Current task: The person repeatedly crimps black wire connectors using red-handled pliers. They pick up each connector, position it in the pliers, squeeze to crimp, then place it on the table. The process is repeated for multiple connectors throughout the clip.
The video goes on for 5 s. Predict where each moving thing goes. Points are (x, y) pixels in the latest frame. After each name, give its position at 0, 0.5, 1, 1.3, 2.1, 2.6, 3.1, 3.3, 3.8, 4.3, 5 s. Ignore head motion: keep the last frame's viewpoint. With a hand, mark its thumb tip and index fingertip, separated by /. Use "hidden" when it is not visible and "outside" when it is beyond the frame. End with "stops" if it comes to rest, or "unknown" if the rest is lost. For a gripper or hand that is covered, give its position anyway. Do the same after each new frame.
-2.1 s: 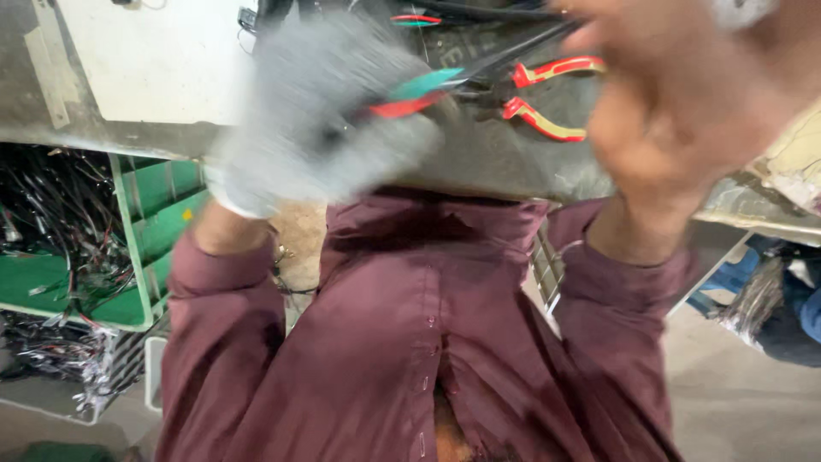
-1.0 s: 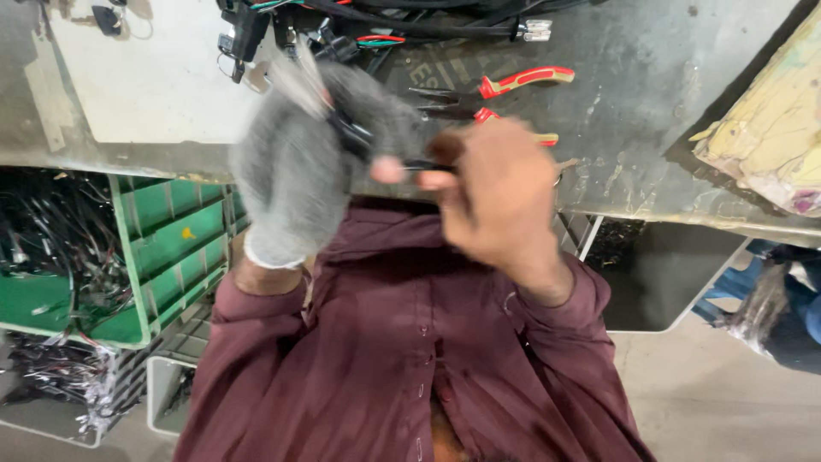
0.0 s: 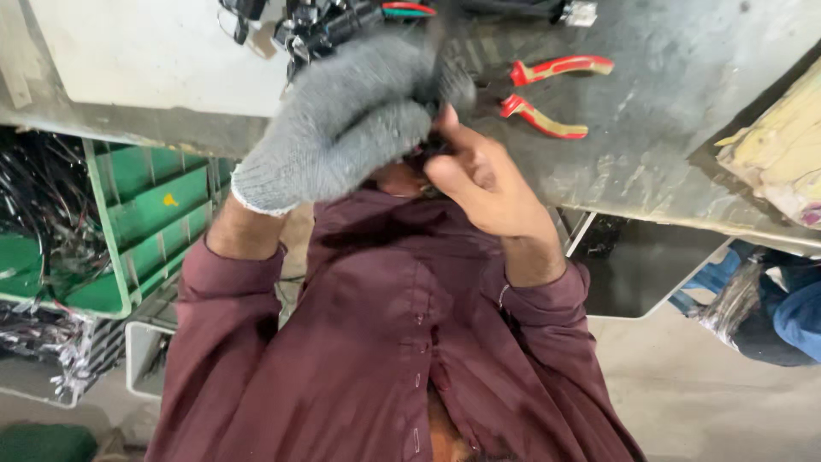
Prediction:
red-handled pliers: (516, 90) (516, 90) (516, 90) (516, 90) (516, 90) (516, 90) (528, 100) (552, 145) (499, 147) (491, 165) (480, 156)
black cable with connector: (439, 77) (315, 127) (328, 122) (365, 77) (456, 68) (394, 83) (455, 58) (518, 93) (539, 114) (528, 99) (560, 164)
left hand: (420, 130)/(425, 114) (429, 154)/(412, 125) (469, 157)/(457, 110) (459, 134)/(434, 59) (491, 164)/(511, 108) (465, 161)/(477, 135) (434, 148)/(449, 111) (445, 187)/(468, 137) (438, 219)/(445, 128) (423, 177)/(433, 119) (449, 230)/(480, 137)
right hand: (438, 160)/(420, 113) (467, 153)/(471, 101) (458, 153)/(472, 113) (448, 148)/(469, 105) (481, 147)/(463, 121) (465, 169)/(480, 113) (487, 130)/(542, 88) (502, 151)/(511, 120) (446, 137)/(488, 124) (471, 158)/(503, 146) (430, 151)/(476, 144)

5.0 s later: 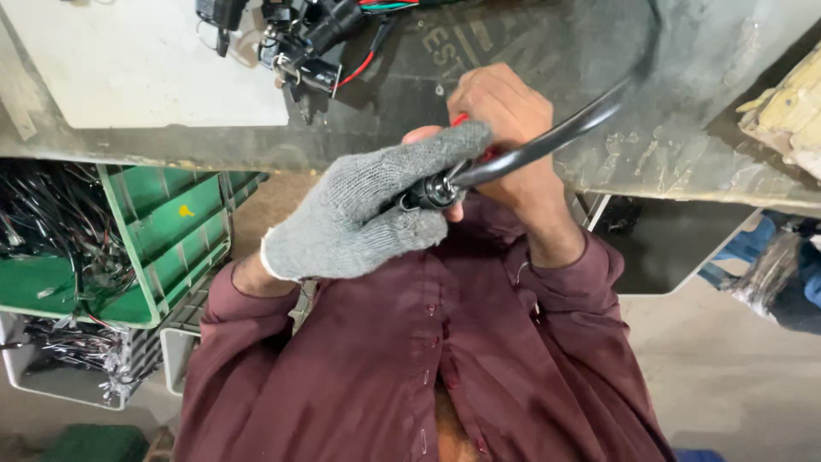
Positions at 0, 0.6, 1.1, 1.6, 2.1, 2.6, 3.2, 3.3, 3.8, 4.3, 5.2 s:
red-handled pliers: (472, 139) (493, 59) stops
black cable with connector: hidden hidden hidden (541, 69) (375, 171) (527, 208) (470, 37) (439, 42) (309, 105) (452, 42) (366, 89)
right hand: (421, 138)/(468, 126) (468, 44)/outside outside (554, 71)/(499, 82) (399, 194)/(415, 181) (628, 245)/(597, 223) (569, 49)/outside (456, 111)/(448, 78) (477, 140)/(470, 84) (473, 129)/(466, 95) (457, 176)/(448, 122)

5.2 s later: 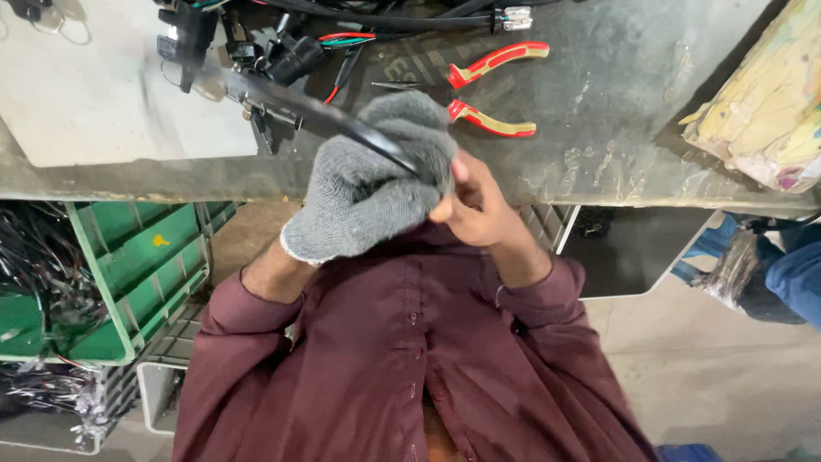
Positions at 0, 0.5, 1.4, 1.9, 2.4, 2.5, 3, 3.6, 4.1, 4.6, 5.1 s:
red-handled pliers: (459, 92) (463, 101) (459, 147) (451, 164) (439, 161) (437, 162) (436, 168) (435, 113) (437, 94) stops
black cable with connector: (340, 122) (343, 68) (475, 123) (464, 87) (465, 90) (461, 93) (469, 89) hidden hidden hidden hidden
black cable with connector: hidden hidden hidden hidden hidden hidden hidden hidden hidden (405, 46) (531, 108)
left hand: (430, 205)/(436, 192) (338, 149)/(351, 116) (419, 218)/(399, 102) (390, 182)/(390, 134) (376, 179)/(384, 129) (383, 173)/(392, 119) (394, 177)/(395, 115) (268, 147)/(214, 63) (265, 53)/(237, 35) unknown
right hand: (433, 199)/(422, 147) (430, 127)/(478, 63) (406, 147)/(446, 130) (435, 161)/(452, 130) (412, 169)/(433, 138) (414, 163)/(437, 136) (419, 167)/(429, 140) (409, 136)/(440, 92) outside/(438, 17) (483, 53)/(486, 52) (495, 191)/(436, 209)

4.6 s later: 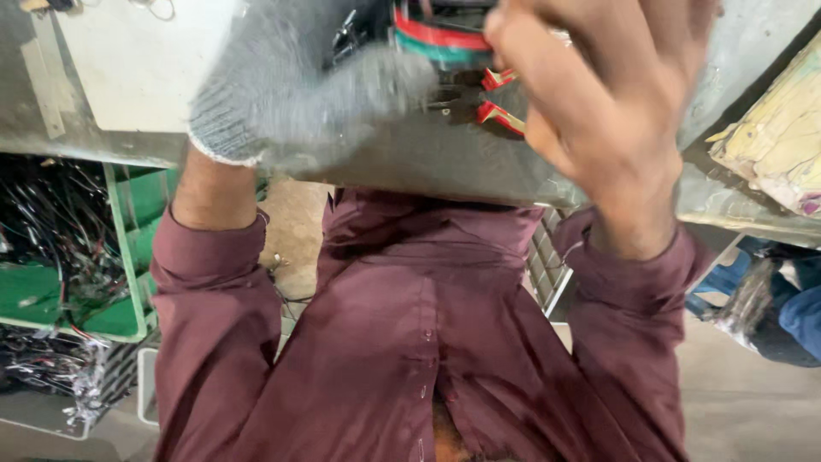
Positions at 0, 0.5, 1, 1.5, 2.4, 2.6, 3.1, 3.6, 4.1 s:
black cable with connector: (468, 41) (585, 101) (407, 123) (589, 284) (322, 148) (311, 122) (389, 83) (372, 156) (433, 51)
right hand: (539, 53)/(543, 51) (547, 173)/(487, 188) (421, 162)/(436, 155) outside/(785, 270) (464, 166)/(474, 108) (459, 159)/(468, 120) (468, 158)/(458, 138) (469, 223)/(443, 182) (451, 157)/(504, 67)

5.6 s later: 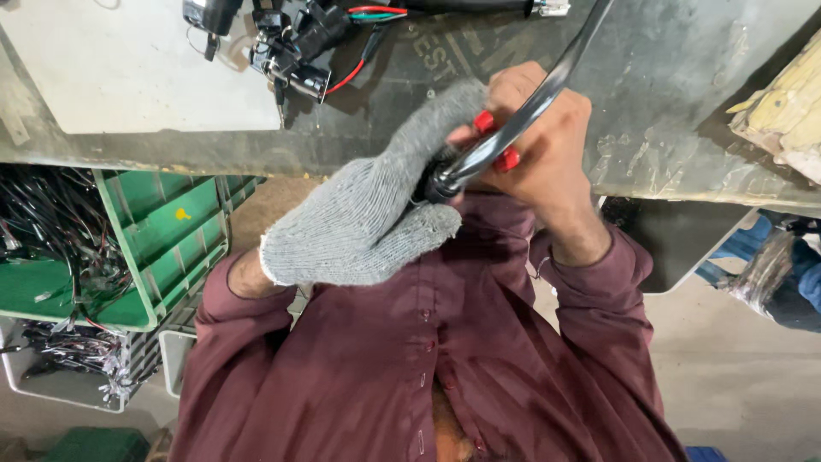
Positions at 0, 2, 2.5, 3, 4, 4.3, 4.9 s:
red-handled pliers: (494, 141) (509, 69) stops
black cable with connector: hidden hidden hidden hidden (400, 181) (385, 156) (551, 251)
left hand: (451, 213)/(449, 88) (269, 97)/(259, 67) (384, 271)/(388, 246) (355, 224)/(321, 182) (405, 153)/(405, 123) (414, 179)/(423, 151) (510, 264)/(512, 236)

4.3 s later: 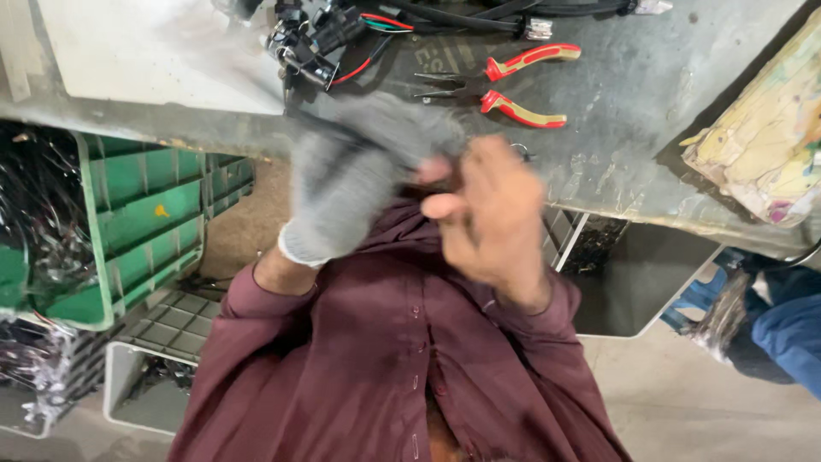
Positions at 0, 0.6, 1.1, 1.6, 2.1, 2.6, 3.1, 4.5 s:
red-handled pliers: (493, 86) (493, 86) (493, 86) (493, 86) (493, 86) (493, 86) (493, 86) (466, 158)
black cable with connector: (372, 144) (521, 227) (372, 128) (330, 110) (359, 76) (289, 178) (380, 45) (479, 93)
left hand: (397, 169)/(409, 145) (482, 253)/(486, 226) (450, 149)/(444, 108) (448, 157)/(428, 109) (447, 151)/(453, 115) (441, 224)/(459, 190) (392, 113)/(404, 64) (444, 176)/(427, 91)
right hand: (451, 187)/(458, 177) (671, 265)/(703, 177) (446, 172)/(453, 143) (458, 163)/(463, 115) (465, 163)/(447, 159) (449, 225)/(429, 206) (422, 155)/(487, 76) (455, 156)/(473, 129)

